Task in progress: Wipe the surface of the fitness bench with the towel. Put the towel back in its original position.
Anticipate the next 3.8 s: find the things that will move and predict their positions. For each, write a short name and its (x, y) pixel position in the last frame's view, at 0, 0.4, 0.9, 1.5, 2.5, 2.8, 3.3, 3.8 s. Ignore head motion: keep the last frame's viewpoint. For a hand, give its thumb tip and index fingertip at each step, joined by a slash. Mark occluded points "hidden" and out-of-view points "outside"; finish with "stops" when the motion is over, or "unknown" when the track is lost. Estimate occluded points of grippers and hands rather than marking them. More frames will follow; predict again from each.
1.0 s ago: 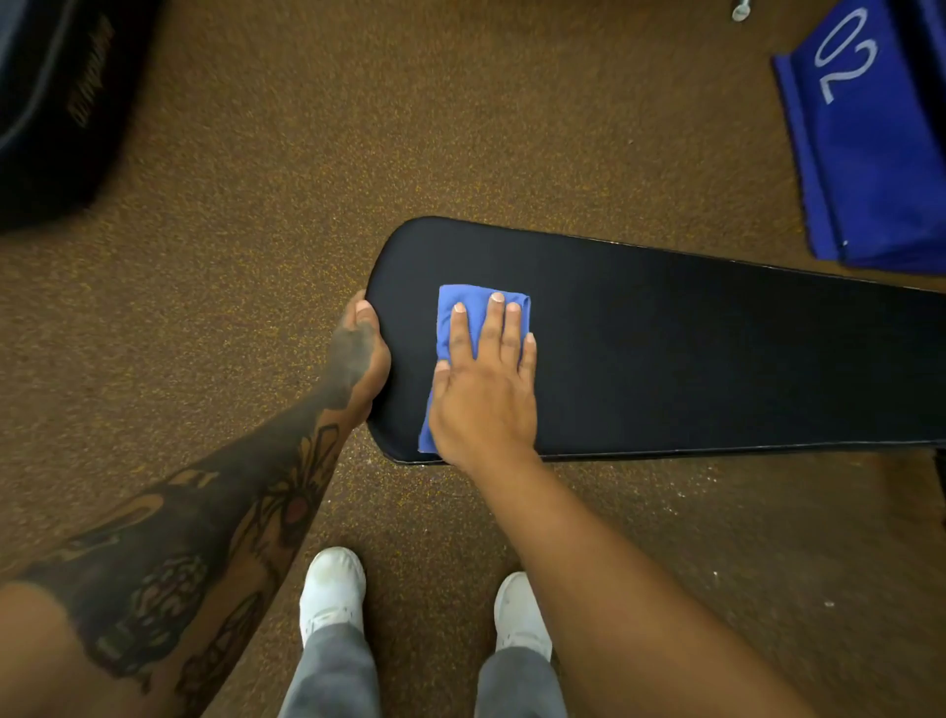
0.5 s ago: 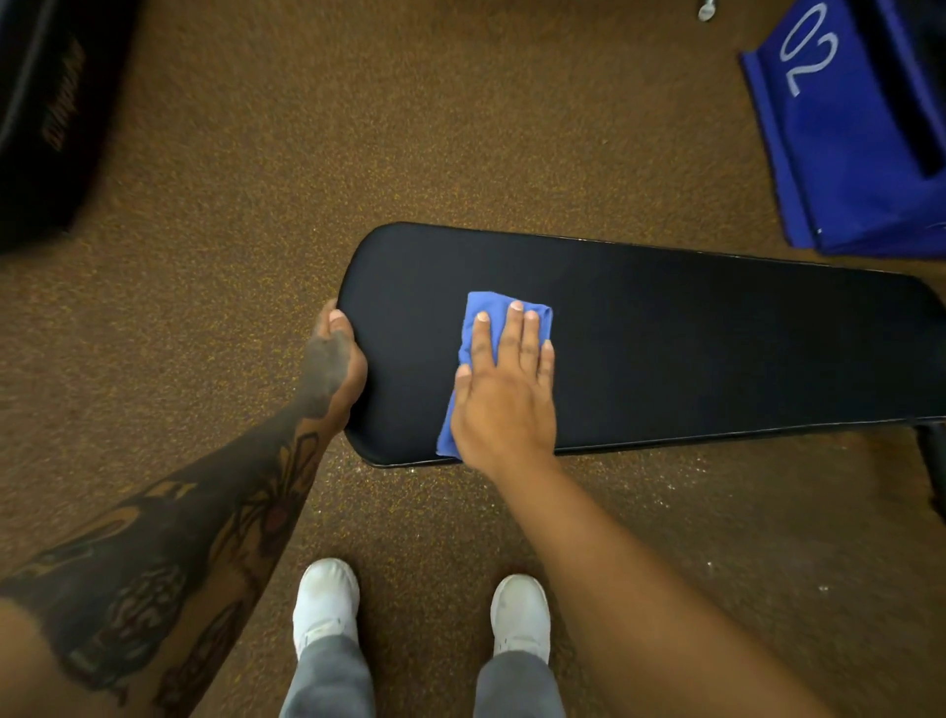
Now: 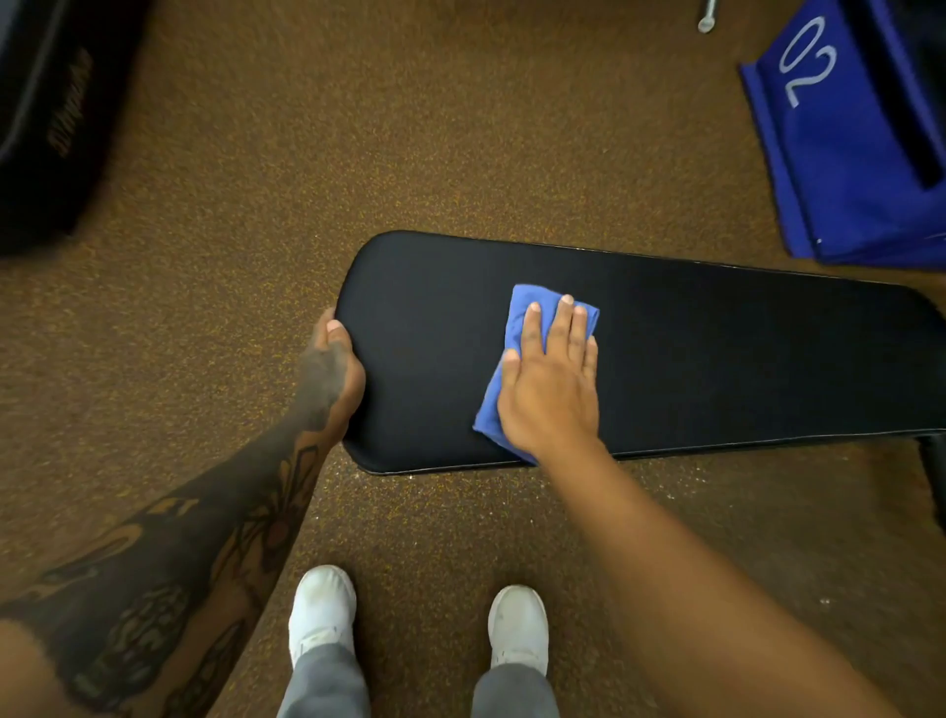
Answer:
blue folded towel: (538, 372) (498, 415) (505, 409) (525, 390) hidden hidden outside outside
left hand: (329, 321)/(332, 308) (337, 321)/(313, 314) (506, 419)/(451, 408) (484, 366)/(464, 401) unknown
right hand: (513, 350)/(537, 304) (465, 416)/(482, 358) (470, 343)/(487, 314) (578, 325)/(591, 339) unknown

